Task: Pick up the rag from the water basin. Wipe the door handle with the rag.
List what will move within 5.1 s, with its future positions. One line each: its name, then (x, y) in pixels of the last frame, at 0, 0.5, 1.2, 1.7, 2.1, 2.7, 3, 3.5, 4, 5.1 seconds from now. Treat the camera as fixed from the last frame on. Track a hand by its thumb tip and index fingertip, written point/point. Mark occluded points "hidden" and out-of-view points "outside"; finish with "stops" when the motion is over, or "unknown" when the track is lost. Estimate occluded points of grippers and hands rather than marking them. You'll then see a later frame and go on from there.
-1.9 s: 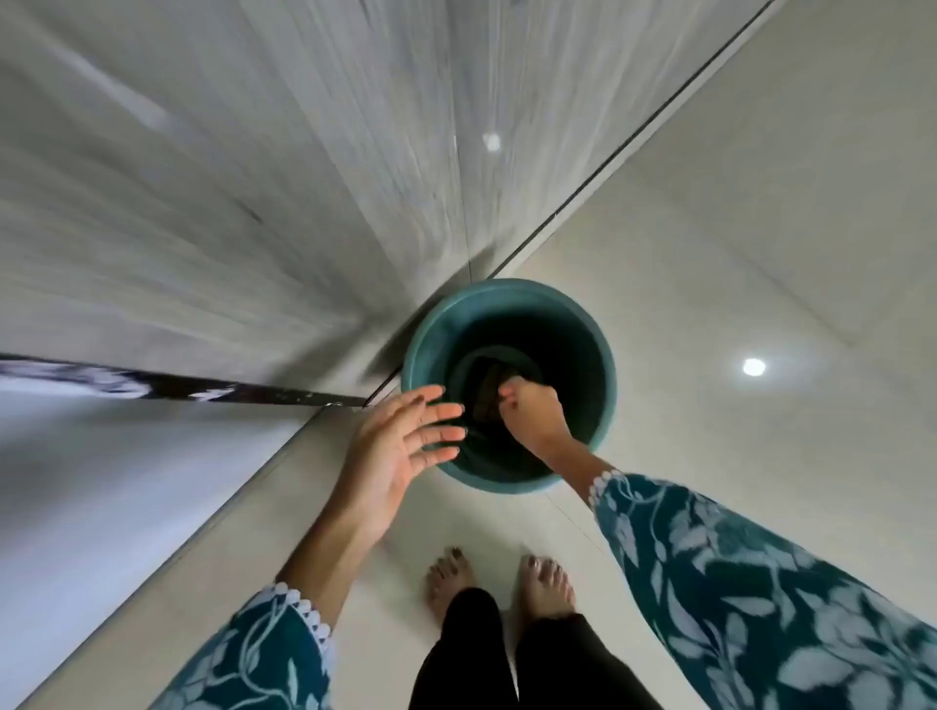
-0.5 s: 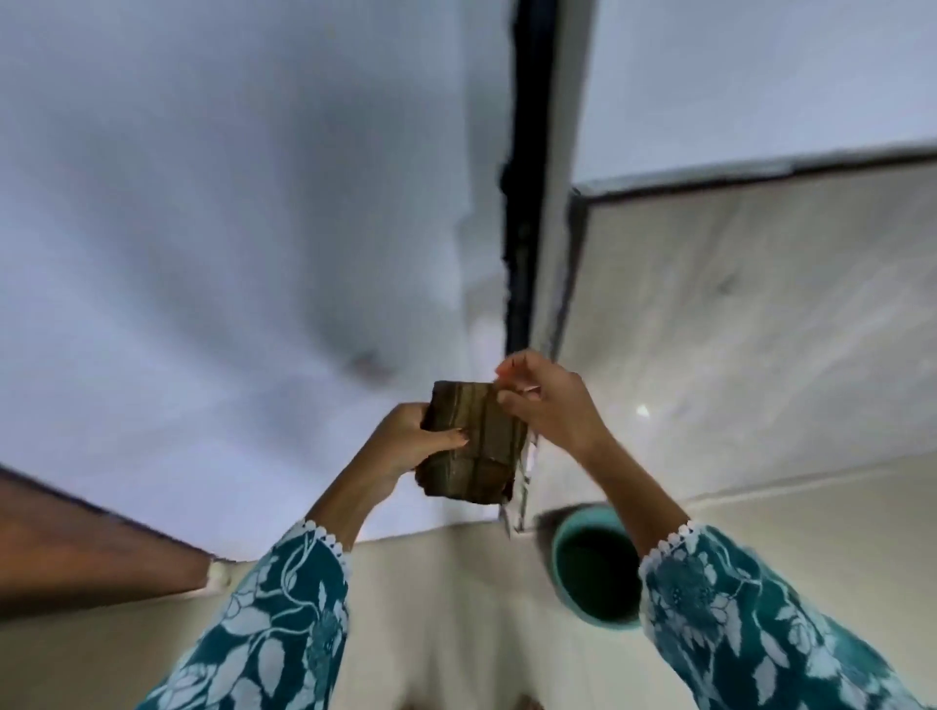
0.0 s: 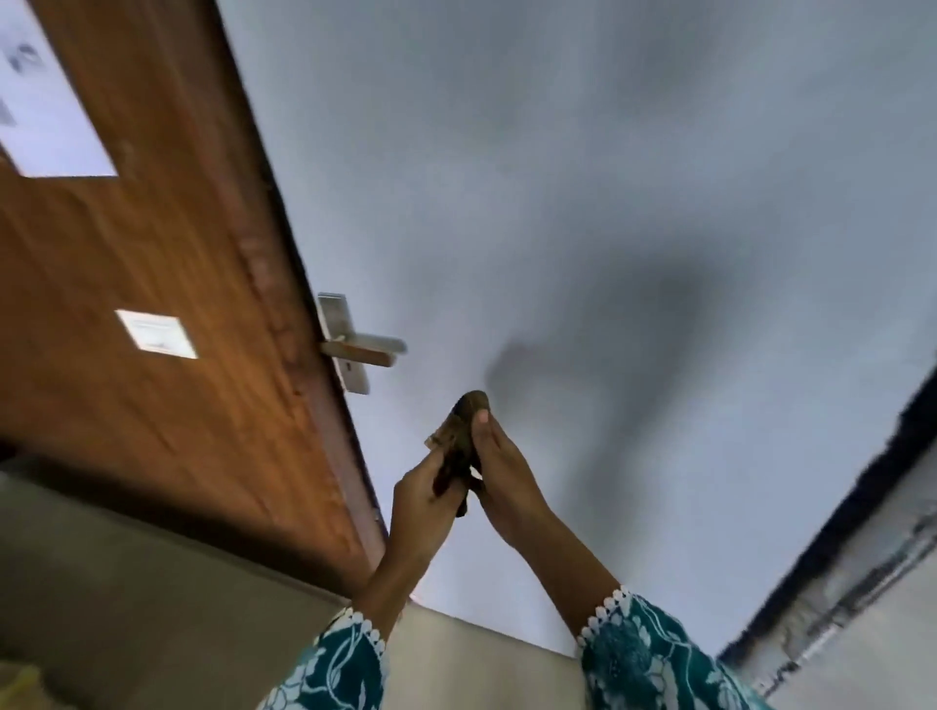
brown and yellow plaid rag: (460, 441) (396, 424) (373, 351) (346, 330) (383, 343) (404, 357) (344, 342) (412, 374) (412, 383) (359, 399)
left hand: (466, 472)/(471, 451) (326, 436)/(312, 409) (264, 353)/(260, 329) (273, 316)/(259, 287) (269, 314)/(262, 285) (275, 317)/(254, 283) (271, 317)/(254, 285) (275, 319)/(258, 287) (270, 316)/(254, 285) (268, 304)/(247, 269)
right hand: (474, 415)/(450, 418) (400, 387)/(419, 382) (377, 365)/(376, 349) (302, 329)/(303, 325) (350, 340)/(342, 335) (376, 369)/(371, 357) (305, 347)/(307, 353) (386, 380)/(373, 357) (392, 370)/(377, 352) (377, 382)/(384, 363)

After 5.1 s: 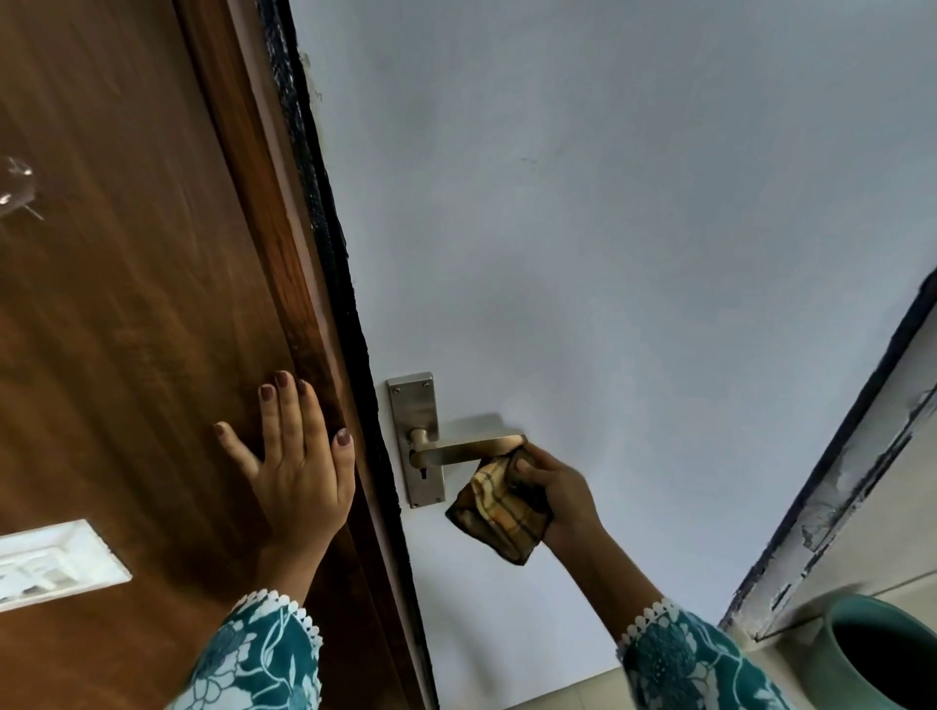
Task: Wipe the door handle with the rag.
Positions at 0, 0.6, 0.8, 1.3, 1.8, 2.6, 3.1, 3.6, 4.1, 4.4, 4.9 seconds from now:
brown and yellow plaid rag: (499, 507) (451, 516) (409, 520) (390, 508) (510, 508) (504, 460) (509, 453) (432, 457) (453, 455) (516, 450) (446, 442)
left hand: (337, 421)/(294, 373) (337, 436)/(306, 386) (336, 438)/(305, 386) (333, 440)/(306, 393) stops
right hand: (517, 472)/(510, 445) (473, 484)/(462, 457) (425, 491)/(413, 466) (397, 477)/(383, 465) (519, 490)/(532, 462) (499, 460)/(511, 440) (506, 459)/(517, 442) (397, 467)/(396, 465) (456, 461)/(463, 440) (526, 448)/(532, 429) (415, 459)/(415, 456)

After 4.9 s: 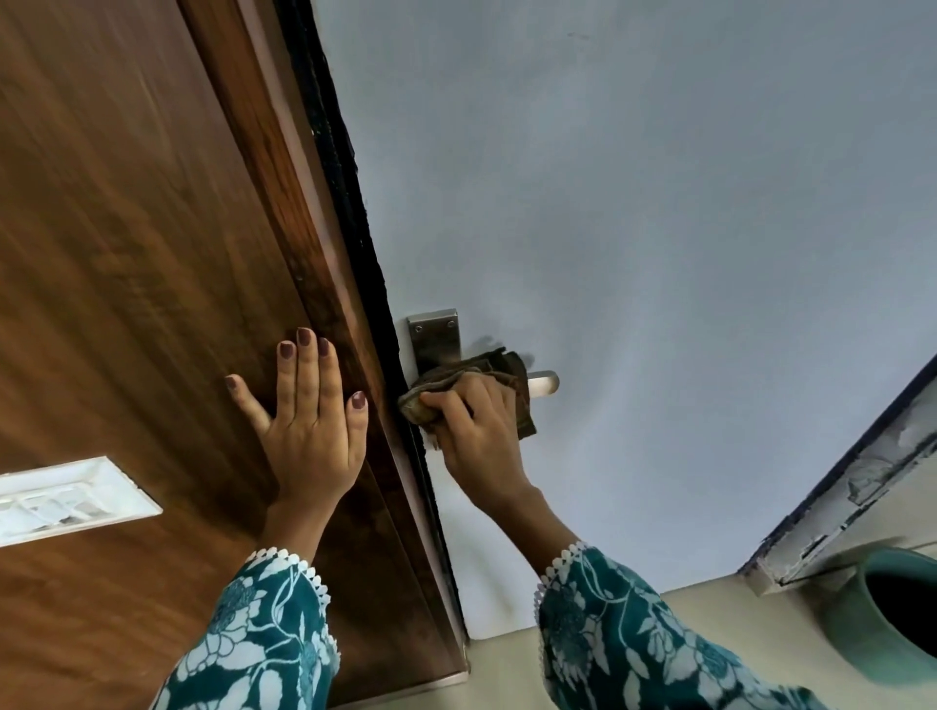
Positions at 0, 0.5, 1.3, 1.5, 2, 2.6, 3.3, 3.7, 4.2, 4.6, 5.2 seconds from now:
brown and yellow plaid rag: (471, 386) (542, 382) (476, 388) (480, 390) (469, 405) (482, 402) (510, 402) (569, 417) (554, 505) (562, 554) (564, 539)
left hand: (353, 386)/(319, 334) (351, 388)/(319, 338) (350, 389)/(319, 337) (350, 391)/(319, 339) (350, 391)/(321, 341) (350, 391)/(319, 340) (347, 387)/(316, 335) (447, 439)/(423, 377) (498, 461)/(511, 447) (511, 451)/(508, 437) (550, 512)/(525, 470)
right hand: (438, 404)/(439, 401) (531, 390)/(530, 382) (433, 410)/(426, 392) (462, 404)/(454, 371) (479, 392)/(465, 377) (502, 387)/(492, 373) (543, 380)/(528, 360) (616, 403)/(614, 374) (574, 482)/(552, 475) (553, 498)/(544, 506) (591, 522)/(616, 451)

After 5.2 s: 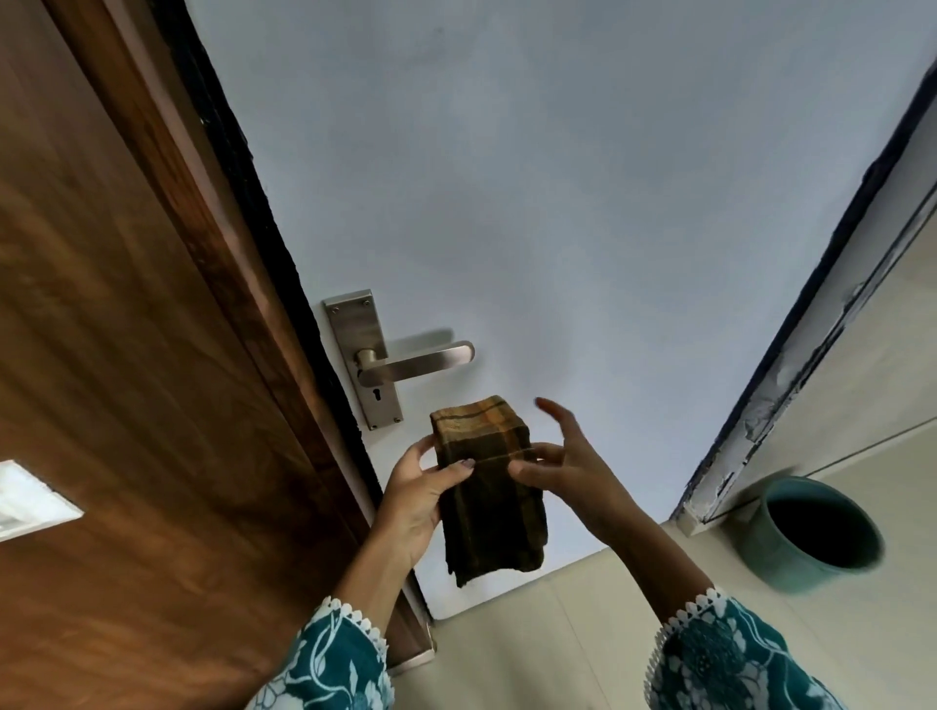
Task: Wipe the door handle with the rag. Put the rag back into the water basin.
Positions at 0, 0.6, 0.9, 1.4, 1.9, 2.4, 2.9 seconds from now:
brown and yellow plaid rag: (488, 487) (529, 480) (631, 436) outside outside (818, 532) (799, 542)
left hand: (473, 465)/(451, 434) (529, 461)/(509, 439) (631, 412)/(606, 403) (914, 413)/(911, 416) (888, 452)/(895, 455) (801, 485)/(808, 484) (791, 489)/(796, 489)
right hand: (505, 466)/(528, 406) (531, 442)/(536, 438) (644, 418)/(634, 411) outside outside (830, 530)/(826, 530) (818, 541)/(811, 544)

